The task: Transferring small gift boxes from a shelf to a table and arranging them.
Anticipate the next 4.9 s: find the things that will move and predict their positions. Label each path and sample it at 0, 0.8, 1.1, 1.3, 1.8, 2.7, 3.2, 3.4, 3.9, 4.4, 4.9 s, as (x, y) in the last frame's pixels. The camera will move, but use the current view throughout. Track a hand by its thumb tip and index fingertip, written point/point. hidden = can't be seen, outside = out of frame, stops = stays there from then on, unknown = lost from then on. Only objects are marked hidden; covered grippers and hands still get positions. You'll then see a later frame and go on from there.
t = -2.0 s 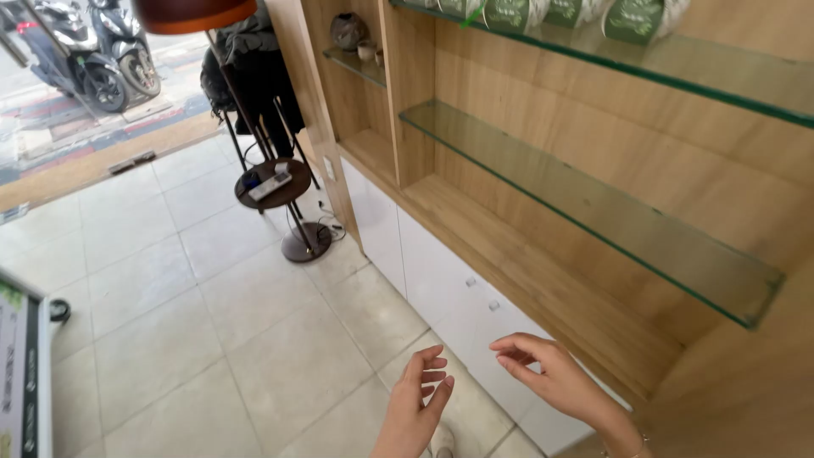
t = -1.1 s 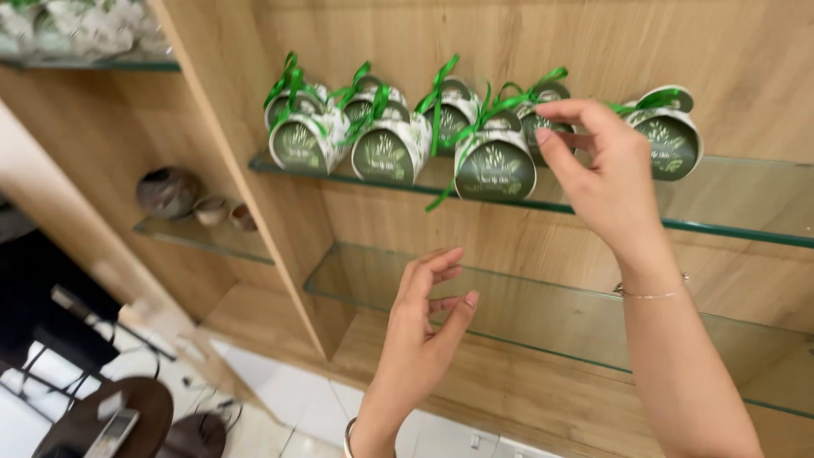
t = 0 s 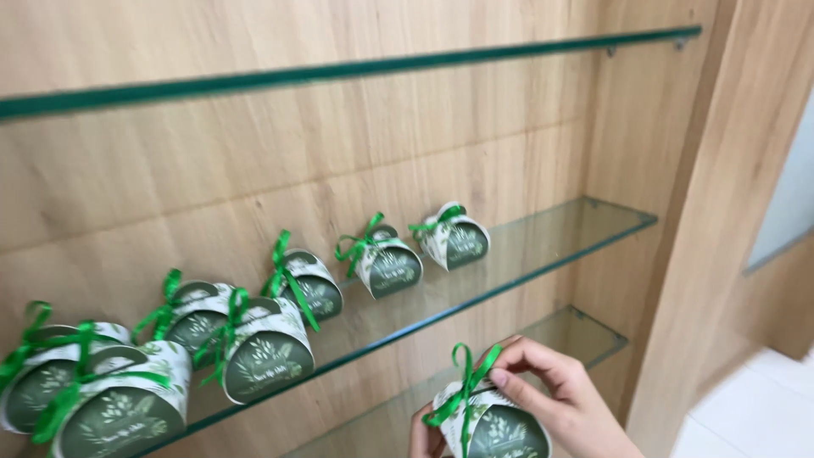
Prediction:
green and white gift box with ribbon: (493, 425) (728, 454) outside outside outside outside outside outside outside outside outside
left hand: (458, 450)/(448, 396) outside/(668, 412) outside outside outside outside outside outside outside outside outside
right hand: (498, 381)/(494, 383) outside/(743, 424) outside outside outside outside outside outside outside outside outside

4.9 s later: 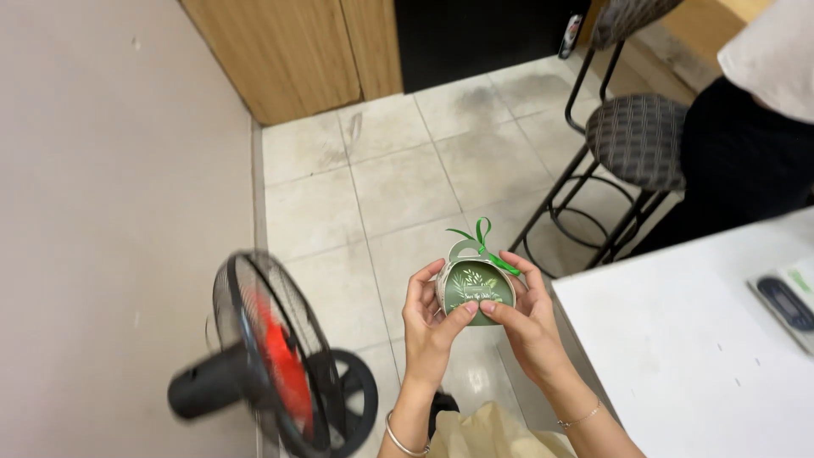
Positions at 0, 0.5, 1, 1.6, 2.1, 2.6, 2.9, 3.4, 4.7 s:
green and white gift box with ribbon: (476, 289) (445, 122) (477, 13) outside outside outside outside outside outside
left hand: (472, 305)/(442, 263) (437, 117)/(425, 105) (475, 7)/(464, 1) outside outside outside outside outside (761, 11)/(769, 9)
right hand: (487, 304)/(500, 252) (451, 131)/(468, 109) (481, 17)/(490, 8) outside outside outside outside outside outside

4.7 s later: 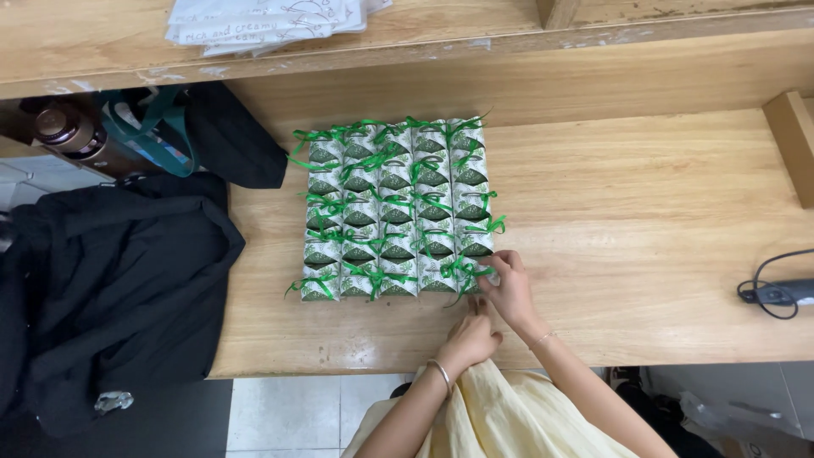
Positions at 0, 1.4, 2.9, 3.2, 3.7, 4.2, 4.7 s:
left hand: (499, 335)/(479, 295) outside outside outside outside outside outside
right hand: (482, 279)/(481, 264) (420, 423)/(403, 422) outside outside outside outside outside

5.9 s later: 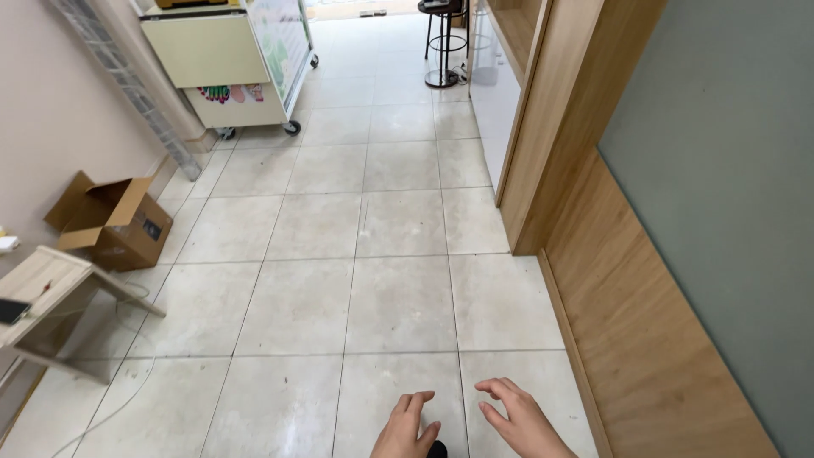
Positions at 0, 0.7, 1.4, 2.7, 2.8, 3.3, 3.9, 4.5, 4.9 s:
left hand: (435, 425)/(428, 398) (442, 180)/(441, 172) (445, 109)/(444, 106) outside outside outside outside outside outside
right hand: (481, 403)/(478, 387) (472, 186)/(473, 181) (479, 73)/(478, 74) outside outside outside outside outside outside

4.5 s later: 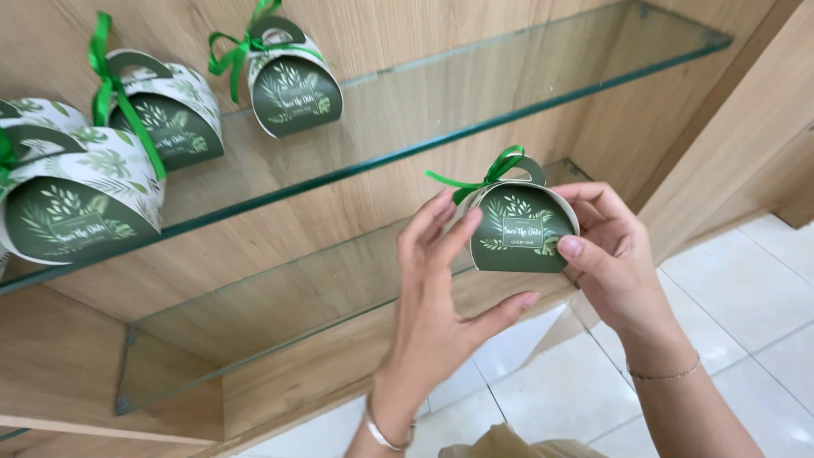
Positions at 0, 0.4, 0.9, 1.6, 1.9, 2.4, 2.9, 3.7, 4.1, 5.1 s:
green and white gift box with ribbon: (518, 224) (526, 265) (603, 290) outside outside outside outside outside outside outside
left hand: (531, 297)/(468, 208) (527, 330)/(501, 287) (609, 339)/(560, 271) outside outside outside outside outside outside outside
right hand: (560, 243)/(555, 194) (554, 289)/(572, 253) (666, 338)/(674, 299) outside outside outside outside outside outside outside

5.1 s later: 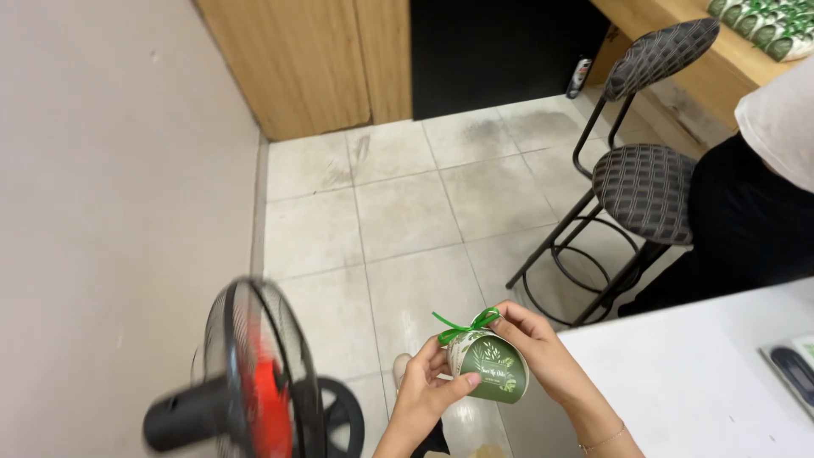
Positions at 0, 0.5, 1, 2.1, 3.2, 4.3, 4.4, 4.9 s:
green and white gift box with ribbon: (488, 364) (460, 153) (504, 54) outside (704, 2) (704, 28) (703, 30) (707, 24)
left hand: (476, 378)/(467, 343) (445, 149)/(448, 150) (490, 40)/(496, 59) outside (688, 6)/outside (692, 27)/(707, 24) (691, 28)/(706, 22) (694, 22)/(704, 18)
right hand: (496, 318)/(485, 328) (472, 129)/(464, 136) (516, 36)/(509, 44) outside (699, 4)/outside (697, 34)/(718, 33) (697, 36)/(717, 36) (697, 31)/(713, 40)

